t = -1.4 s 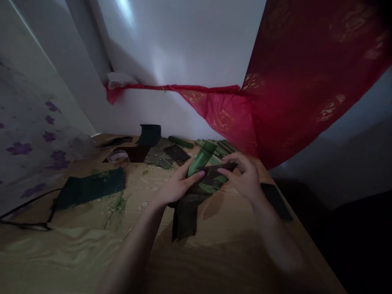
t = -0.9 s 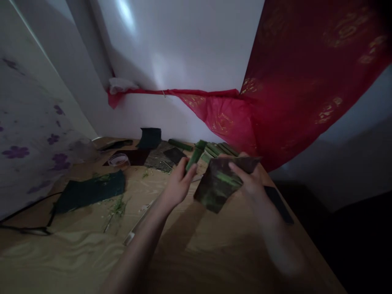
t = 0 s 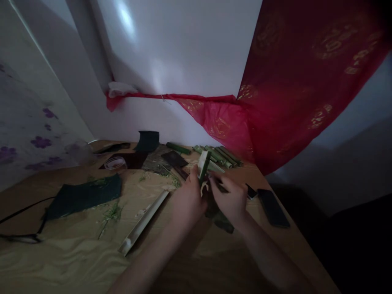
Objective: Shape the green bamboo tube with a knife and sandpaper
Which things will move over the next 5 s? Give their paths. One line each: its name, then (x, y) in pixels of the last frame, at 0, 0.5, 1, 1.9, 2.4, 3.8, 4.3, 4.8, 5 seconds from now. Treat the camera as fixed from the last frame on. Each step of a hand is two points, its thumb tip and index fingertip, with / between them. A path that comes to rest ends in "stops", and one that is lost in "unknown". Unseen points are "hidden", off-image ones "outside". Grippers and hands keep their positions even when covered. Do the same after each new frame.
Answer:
green split bamboo tube: (198, 184) (200, 185) (197, 185) (193, 184) (194, 185) hidden hidden hidden (196, 192)
dark sandpaper sheet with green stains: (218, 204) (217, 205) (211, 191) (208, 185) (215, 203) (218, 211) (221, 213) (219, 210) (221, 186)
left hand: (204, 189)/(199, 169) (204, 189)/(200, 162) (202, 188)/(202, 181) (192, 190)/(194, 174) (191, 192)/(192, 170) unknown
right hand: (212, 178)/(207, 174) (210, 179)/(205, 175) (208, 182)/(199, 180) (205, 183)/(198, 180) (208, 175)/(204, 174) (209, 176)/(207, 180) (212, 177)/(208, 179) (214, 176)/(209, 175) (214, 172)/(214, 175)

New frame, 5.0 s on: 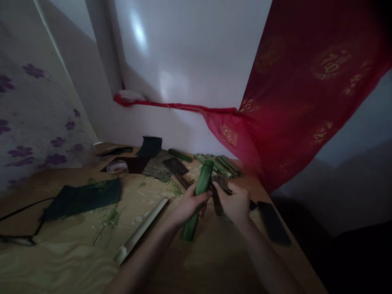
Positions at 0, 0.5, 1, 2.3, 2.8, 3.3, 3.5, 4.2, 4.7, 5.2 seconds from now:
green split bamboo tube: (197, 200) (195, 199) (195, 201) (196, 203) (188, 201) (187, 199) (184, 199) (199, 190) (185, 192) (177, 183)
dark sandpaper sheet with green stains: (222, 196) (230, 197) (223, 202) (215, 205) (207, 196) (214, 213) (214, 205) (213, 206) (209, 207) (199, 196)
left hand: (213, 192)/(211, 192) (203, 186)/(211, 182) (198, 176)/(211, 184) (206, 183)/(208, 185) (200, 195)/(202, 185) (200, 204)/(205, 182) (201, 188)/(201, 184) (206, 190)/(200, 181) (199, 179)/(193, 177) (193, 175)/(183, 172)
right hand: (216, 182)/(215, 184) (227, 176)/(229, 176) (223, 183)/(229, 181) (212, 192)/(206, 187) (203, 211)/(204, 176) (212, 195)/(210, 183) (220, 188)/(225, 190) (213, 185)/(210, 182) (210, 185)/(208, 181) (278, 219)/(276, 209)

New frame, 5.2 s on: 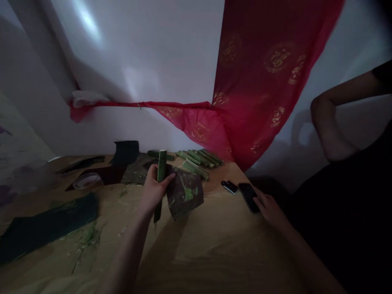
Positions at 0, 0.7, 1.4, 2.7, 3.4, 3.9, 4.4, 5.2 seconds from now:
right hand: (255, 196)/(253, 188) (261, 201)/(256, 194) (256, 203)/(252, 196) (259, 203)/(255, 192) (254, 204)/(253, 192) (259, 202)/(254, 194) (254, 200)/(252, 192) (253, 214)/(257, 200)

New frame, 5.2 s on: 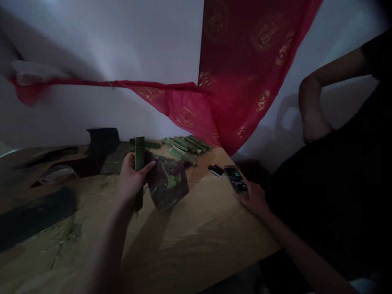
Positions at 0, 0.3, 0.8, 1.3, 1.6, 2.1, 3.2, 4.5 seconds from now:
green split bamboo tube: (139, 173) (140, 173) (140, 173) (149, 176) (159, 173) (155, 173) (165, 184) hidden
dark sandpaper sheet with green stains: (167, 180) (168, 180) (168, 181) (176, 182) (187, 200) (181, 161) (178, 165) (179, 176)
left hand: (157, 161)/(145, 159) (158, 161)/(146, 159) (157, 160)/(146, 158) (167, 164)/(157, 160) (176, 167)/(166, 165) (163, 151)/(161, 161) (165, 153)/(174, 174) unknown
right hand: (237, 193)/(241, 181) (236, 193)/(239, 180) (238, 183)/(240, 173) (221, 181)/(221, 164) (194, 175)/(184, 170) (192, 161)/(191, 148) (174, 163)/(171, 161) (176, 166)/(176, 172)

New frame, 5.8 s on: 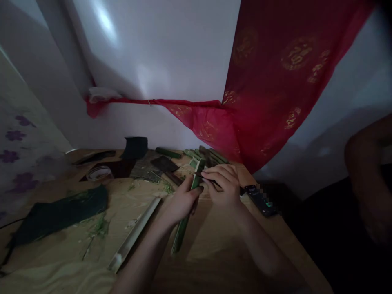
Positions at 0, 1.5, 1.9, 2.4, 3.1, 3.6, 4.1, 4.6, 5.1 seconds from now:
left hand: (204, 187)/(201, 185) (196, 191)/(197, 185) (196, 191)/(197, 185) unknown
right hand: (205, 178)/(200, 177) (202, 176)/(198, 175) (202, 175)/(198, 174) (209, 172)/(205, 172) (201, 182)/(196, 183) (204, 178)/(198, 177) (202, 176)/(197, 178) (200, 181)/(196, 184) (207, 174)/(201, 175)

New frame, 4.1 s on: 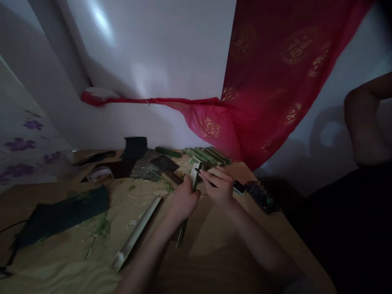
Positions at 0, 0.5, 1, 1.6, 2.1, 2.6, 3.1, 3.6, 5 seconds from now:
green split bamboo tube: (188, 203) (189, 202) (191, 200) (193, 199) (190, 191) (184, 194) (185, 195) (177, 189) hidden
dark sandpaper sheet with green stains: (205, 176) (204, 177) (212, 174) (215, 176) (216, 178) (198, 184) (198, 181) (198, 188) (189, 199)
right hand: (202, 174)/(196, 176) (200, 179)/(196, 182) (207, 172)/(201, 173) (207, 172)/(202, 170) (208, 177)/(203, 173) (193, 201)/(190, 202) (194, 197)/(189, 201) (191, 204)/(189, 211) (182, 219)/(182, 221)

